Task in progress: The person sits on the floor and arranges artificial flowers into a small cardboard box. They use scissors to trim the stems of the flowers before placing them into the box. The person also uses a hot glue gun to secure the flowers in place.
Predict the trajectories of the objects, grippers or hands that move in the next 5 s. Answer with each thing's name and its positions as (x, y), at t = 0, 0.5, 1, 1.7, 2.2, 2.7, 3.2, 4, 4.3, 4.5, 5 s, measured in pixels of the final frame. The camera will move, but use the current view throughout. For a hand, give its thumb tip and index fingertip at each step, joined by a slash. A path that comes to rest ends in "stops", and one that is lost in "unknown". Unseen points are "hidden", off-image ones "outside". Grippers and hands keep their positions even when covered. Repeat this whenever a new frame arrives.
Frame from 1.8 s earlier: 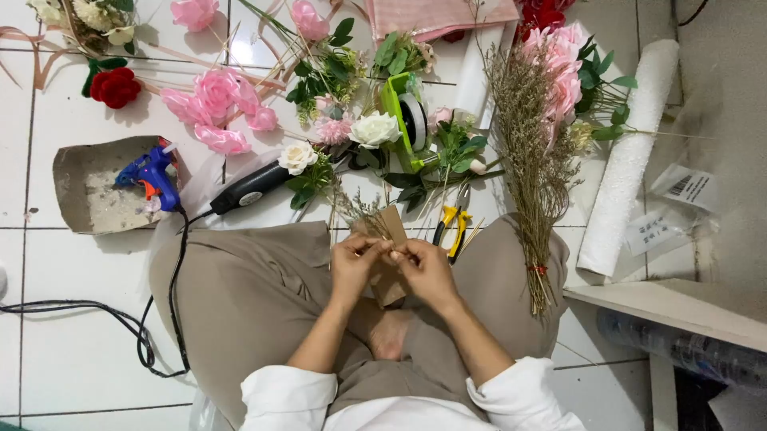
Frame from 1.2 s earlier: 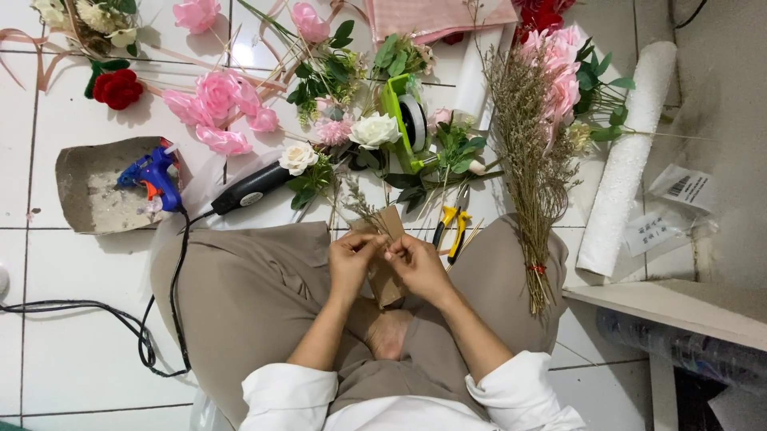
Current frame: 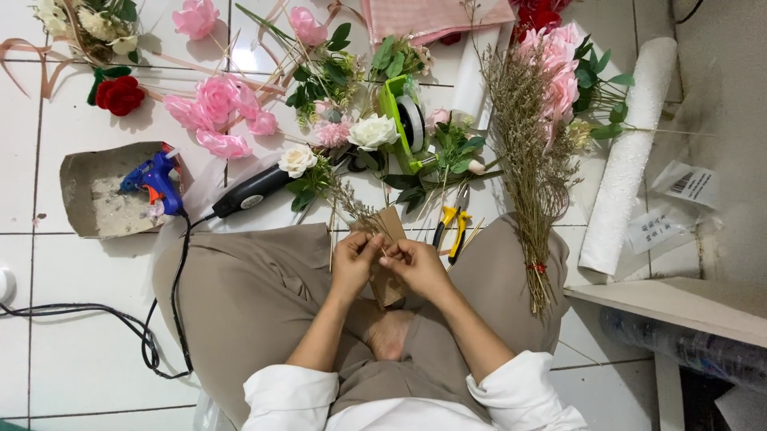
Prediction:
left hand: (381, 238)/(383, 248) (384, 238)/(382, 239) (379, 234)/(390, 235) (379, 231)/(389, 228) (363, 224)/(364, 208) (375, 238)/(377, 249) (383, 246)/(381, 251) (379, 234)/(382, 244) stops
right hand: (386, 264)/(388, 261) (388, 259)/(391, 259) (385, 261)/(387, 260) (383, 259)/(385, 259) (400, 242)/(401, 240) (398, 260)/(401, 257) (397, 253)/(400, 249) (391, 250)/(394, 247) (391, 249)/(392, 247) (416, 231)/(414, 229) (494, 210)/(486, 206)

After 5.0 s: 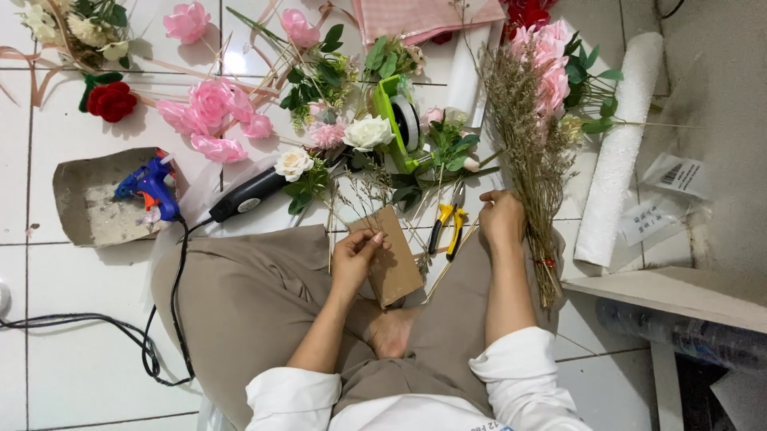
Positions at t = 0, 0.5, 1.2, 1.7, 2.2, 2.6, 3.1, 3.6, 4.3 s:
dried flower sprig: (363, 205) (368, 202) (367, 202) (368, 204) (359, 200) (331, 207) (327, 210) (327, 210) (361, 171)
wooden skewer: (448, 266) (448, 266) hidden hidden (450, 225) (416, 244) (432, 243) (438, 241) (464, 172)
left hand: (381, 235)/(382, 240) (381, 236)/(383, 237) (381, 237)/(385, 236) (380, 236)/(383, 238) (370, 230)/(375, 230) (372, 230)/(372, 231) (380, 231)/(378, 235) (380, 226)/(378, 231) (407, 169)/(402, 166)
right hand: (488, 208)/(481, 204) (485, 207)/(498, 209) (479, 216)/(488, 213) (456, 216)/(471, 215) (454, 191)/(448, 186) (396, 243)/(392, 235) (395, 242)/(390, 237) (394, 241)/(387, 236) (432, 179)/(427, 175)

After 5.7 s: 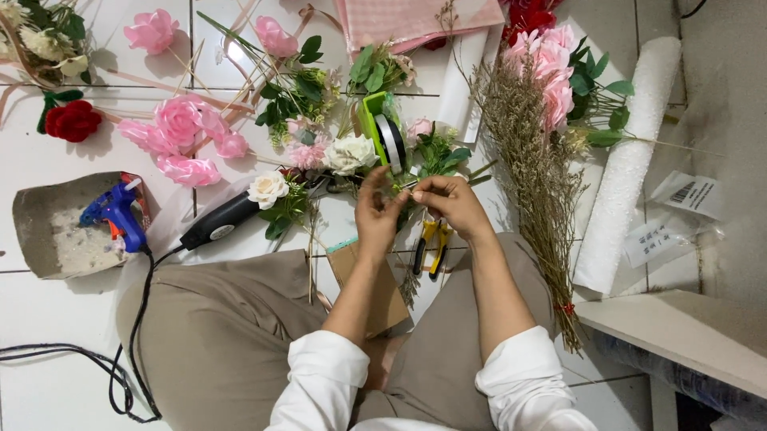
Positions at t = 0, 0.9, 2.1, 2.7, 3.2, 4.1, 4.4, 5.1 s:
dried flower sprig: (366, 194) (365, 212) (315, 237) (319, 227) (325, 224) (320, 220) (313, 219) (308, 214)
wooden skewer: (441, 182) hidden (380, 285) (381, 288) (390, 314) (380, 282) (375, 281) (372, 290)
left hand: (408, 192)/(388, 169) (419, 218)/(418, 223) (361, 265)/(364, 274) (352, 254)/(364, 263) (349, 252)/(365, 260) (360, 255)/(366, 254) (357, 255)/(364, 256) (338, 247)/(358, 249)
right hand: (416, 198)/(414, 195) (415, 205)/(418, 203) (378, 288)/(380, 297) (375, 285)/(379, 297) (368, 284)/(369, 289) (370, 274)/(376, 278) (368, 272)/(368, 275) (361, 279)/(361, 276)

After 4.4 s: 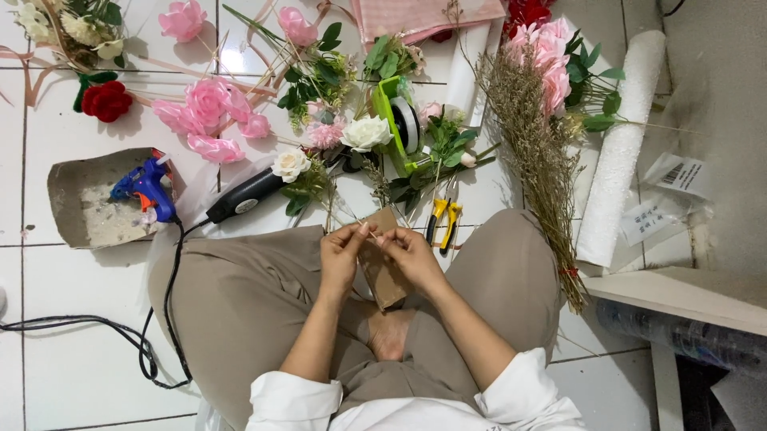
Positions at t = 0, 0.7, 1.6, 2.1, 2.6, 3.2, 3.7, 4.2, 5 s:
dried flower sprig: (328, 195) (323, 191) (241, 208) (230, 213) (234, 215) (256, 199) (274, 181) (264, 189) (335, 194)
wooden skewer: (386, 251) (383, 261) (363, 231) (354, 219) (348, 215) (356, 226) (358, 227) (355, 226) (376, 238)
yellow and black pliers: (445, 214) (445, 214) (442, 213) (450, 210) (406, 269) (405, 258) (413, 281) (443, 246) (456, 196)
left hand: (369, 226)/(375, 227) (351, 220)/(369, 223) (311, 212)/(314, 208) (297, 214)/(300, 209) (299, 213)/(302, 208) (317, 210)/(324, 208) (330, 208)/(338, 207) (322, 209)/(329, 207) (375, 227)/(374, 217)
right hand: (379, 244)/(378, 248) (372, 252)/(372, 250) (437, 225)/(447, 227) (450, 215)/(448, 223) (405, 270)/(399, 274) (410, 257)/(406, 262) (411, 302)/(402, 287) (426, 251)/(426, 240) (381, 256)/(381, 248)

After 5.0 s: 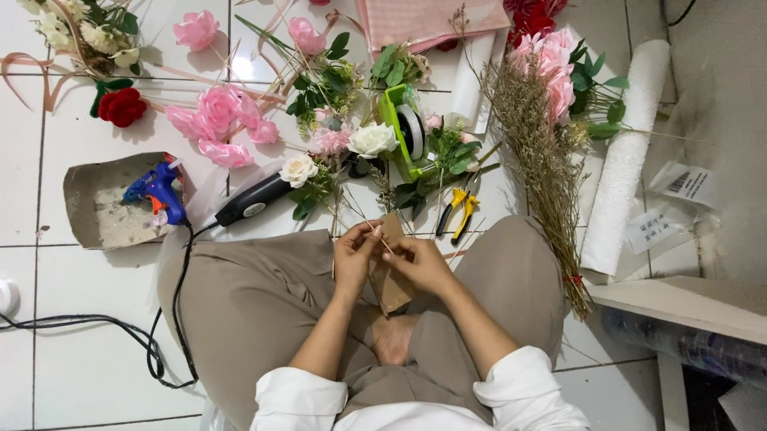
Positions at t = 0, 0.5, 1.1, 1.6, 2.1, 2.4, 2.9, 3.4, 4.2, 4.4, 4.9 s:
dried flower sprig: (342, 198) (328, 201) (327, 201) (328, 204) (332, 203) (304, 213) (251, 232) stops
wooden skewer: (381, 242) (346, 233) (347, 237) hidden hidden hidden (290, 258) stops
cardboard box with green foam and white roses: (391, 265) (391, 265) (391, 265) (391, 266) (392, 266) (385, 266) (386, 263) (387, 262) (358, 243) (345, 230) (376, 246)
left hand: (381, 231)/(380, 221) (365, 228)/(338, 232) (380, 245)/(343, 231) (382, 253)/(343, 227) (383, 253)/(343, 225) (386, 256)/(339, 217) (381, 257)/(298, 226) (391, 258)/(357, 218) (345, 234)/(304, 210) (338, 235)/(299, 201) (371, 240)/(346, 204)
right hand: (387, 259)/(387, 252) (451, 203)/(447, 199) (431, 215)/(430, 208) (410, 216)/(407, 203) (407, 216)/(409, 205) (452, 198)/(473, 179) (401, 208)/(394, 204) (406, 217)/(402, 209) (410, 214)/(405, 209) (411, 219)/(406, 210) (445, 199)/(452, 196)

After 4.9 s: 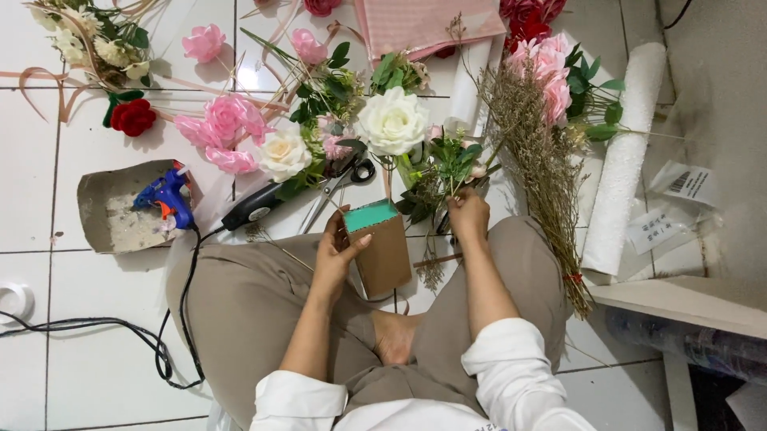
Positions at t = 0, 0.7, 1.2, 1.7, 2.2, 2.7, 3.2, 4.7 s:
cardboard box with green foam and white roses: (378, 248) (365, 246) (366, 247) (368, 250) (368, 250) (370, 254) (373, 255) (393, 252)
pink rosebud stem with leaves: (451, 156) (449, 156) (461, 142) (463, 112) (447, 138) (444, 143) (444, 143) hidden
peach rose stem: (477, 170) (477, 170) (477, 170) (477, 170) (477, 170) (477, 170) (477, 174) (421, 174)
left hand: (374, 243)/(350, 208) (358, 228)/(332, 207) (360, 230)/(335, 211) (364, 230)/(339, 211) (363, 231)/(338, 211) (364, 231)/(339, 211) (370, 236)/(344, 214) (395, 255)/(373, 213)
right hand: (448, 202)/(455, 199) (475, 196)/(491, 181) (460, 200)/(460, 201) (464, 179)/(460, 181) (449, 202)/(449, 199) (479, 208)/(477, 207) (474, 194)/(478, 193) (412, 191)/(406, 203)

